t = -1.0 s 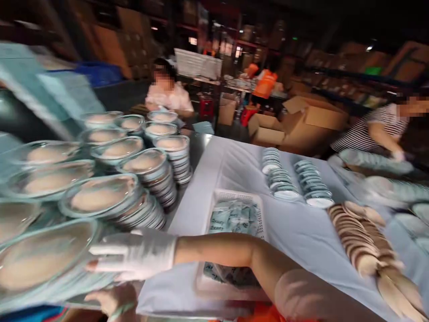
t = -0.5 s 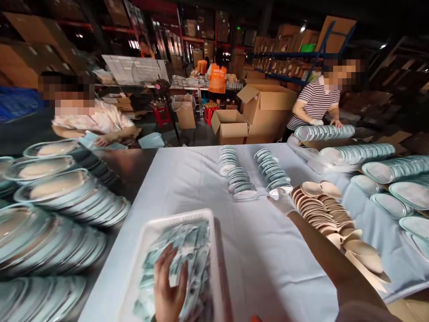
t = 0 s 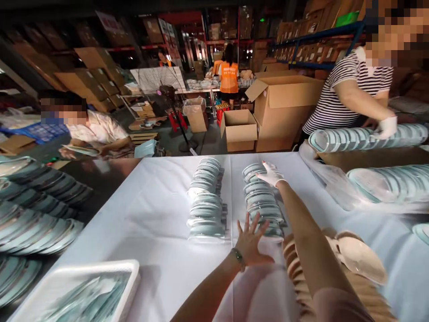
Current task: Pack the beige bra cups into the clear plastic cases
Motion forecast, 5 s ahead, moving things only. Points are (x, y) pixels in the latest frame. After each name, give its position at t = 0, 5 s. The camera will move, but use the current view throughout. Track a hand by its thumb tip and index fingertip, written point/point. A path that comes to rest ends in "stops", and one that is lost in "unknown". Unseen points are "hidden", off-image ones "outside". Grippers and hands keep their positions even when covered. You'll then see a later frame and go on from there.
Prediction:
row of clear plastic cases: (261, 201) outside
left hand: (274, 267)/(267, 221) (188, 283)/(167, 261)

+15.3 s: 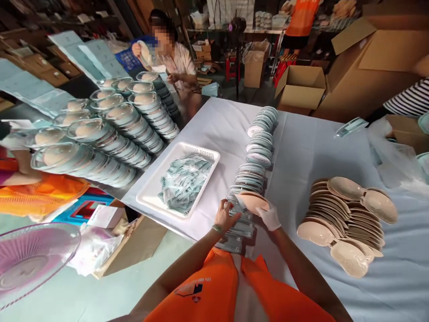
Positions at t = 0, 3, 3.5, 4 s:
row of clear plastic cases: (240, 224) (237, 215) (238, 225) (240, 227)
beige bra cup pair: hidden (231, 240) (279, 226) hidden
left hand: (239, 213)/(235, 207) (230, 239)/(224, 225) (232, 224)/(230, 219) (238, 232)/(236, 216)
right hand: (258, 204)/(259, 200) (240, 257)/(246, 234) (275, 234)/(281, 229) (247, 233)/(245, 231)

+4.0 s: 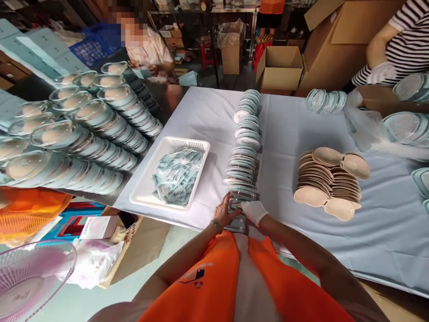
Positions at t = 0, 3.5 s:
left hand: (239, 212)/(234, 198) (233, 232)/(233, 215)
right hand: (246, 211)/(245, 211) (250, 228)/(248, 230)

